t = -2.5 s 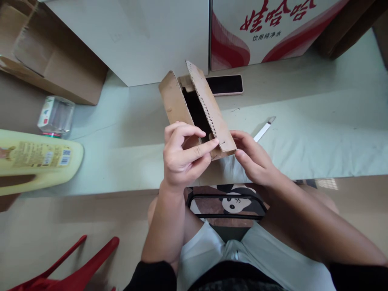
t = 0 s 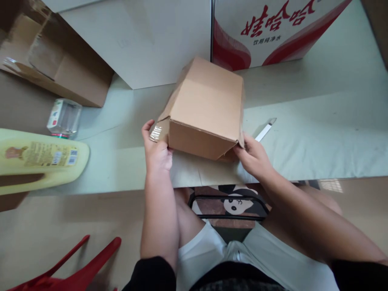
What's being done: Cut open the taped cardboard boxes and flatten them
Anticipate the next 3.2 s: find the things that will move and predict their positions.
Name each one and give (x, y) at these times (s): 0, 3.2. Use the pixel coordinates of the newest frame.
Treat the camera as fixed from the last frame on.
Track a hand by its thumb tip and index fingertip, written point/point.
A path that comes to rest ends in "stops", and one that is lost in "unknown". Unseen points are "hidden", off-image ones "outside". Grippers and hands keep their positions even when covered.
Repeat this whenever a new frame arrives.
small brown cardboard box: (203, 109) (227, 149)
left hand: (173, 129)/(153, 123) (183, 124)/(193, 132)
right hand: (232, 143)/(228, 139) (269, 123)/(264, 119)

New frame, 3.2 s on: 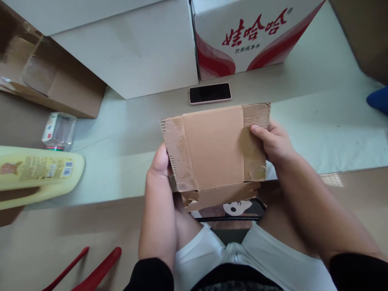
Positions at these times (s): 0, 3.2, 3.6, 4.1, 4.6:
taped brown cardboard box: (55, 73) (55, 73) (60, 78) (82, 82) (202, 136)
left hand: (171, 132)/(183, 139) (121, 141)/(130, 145) (101, 149)/(107, 152) (88, 157)/(95, 160) (69, 159)/(80, 145)
right hand: (250, 127)/(247, 123) (194, 83)/(192, 81) (23, 106)/(30, 109) (49, 97)/(60, 100) (215, 144)/(213, 151)

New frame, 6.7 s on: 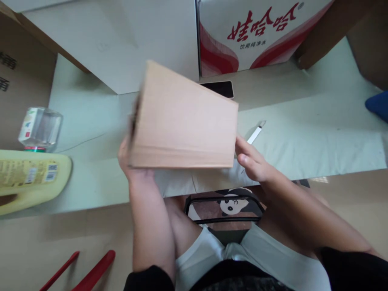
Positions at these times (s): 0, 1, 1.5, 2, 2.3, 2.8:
taped brown cardboard box: (185, 120) (202, 124) (181, 140) (183, 138) (184, 138) (180, 142)
white utility knife: (255, 135) (255, 135) (255, 135) (255, 135) (251, 142) (269, 131)
right hand: (238, 158)/(219, 129) (232, 153)/(223, 152) (223, 162)/(214, 161) (238, 143)/(243, 143) (244, 141)/(248, 143) (263, 144)/(268, 144)

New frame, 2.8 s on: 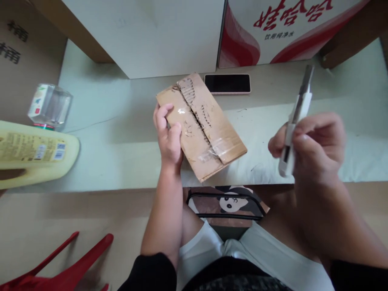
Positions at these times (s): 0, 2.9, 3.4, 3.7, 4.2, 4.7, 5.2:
taped brown cardboard box: (202, 127) (203, 125) (204, 124) (209, 123) (208, 122) (215, 109) (224, 109)
white utility knife: (295, 125) (271, 130) (269, 123) stops
right hand: (291, 137)/(296, 137) (267, 131)/(266, 120) (241, 142)/(236, 130) (248, 157)/(234, 133) (250, 151)/(230, 134) unknown

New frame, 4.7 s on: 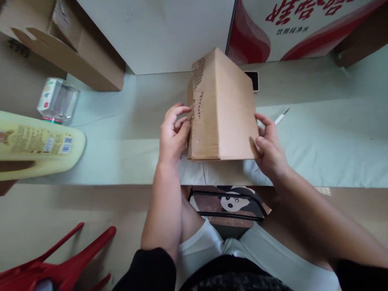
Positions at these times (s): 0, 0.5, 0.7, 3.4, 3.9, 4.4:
taped brown cardboard box: (221, 107) (232, 106) (230, 107) (218, 123) (254, 161) (245, 160)
left hand: (193, 122)/(190, 112) (211, 150)/(208, 109) (210, 144)/(206, 111) (162, 112)/(166, 111) (206, 129)/(203, 124) (202, 122)/(201, 121)

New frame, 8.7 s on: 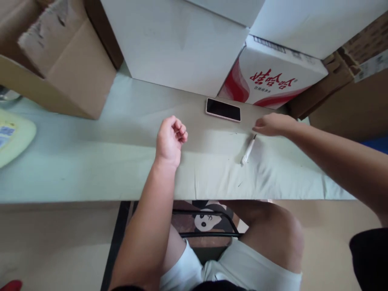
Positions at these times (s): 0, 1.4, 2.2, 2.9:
brown cardboard box with torn flaps: (61, 65) (195, 156) (189, 156) (195, 157)
left hand: (173, 114)/(177, 128) (117, 122)/(149, 119) (178, 121)/(187, 114) (186, 130)/(198, 120)
right hand: (253, 129)/(258, 130) (247, 173)/(272, 135) (253, 164)/(243, 156) (254, 175)/(243, 165)

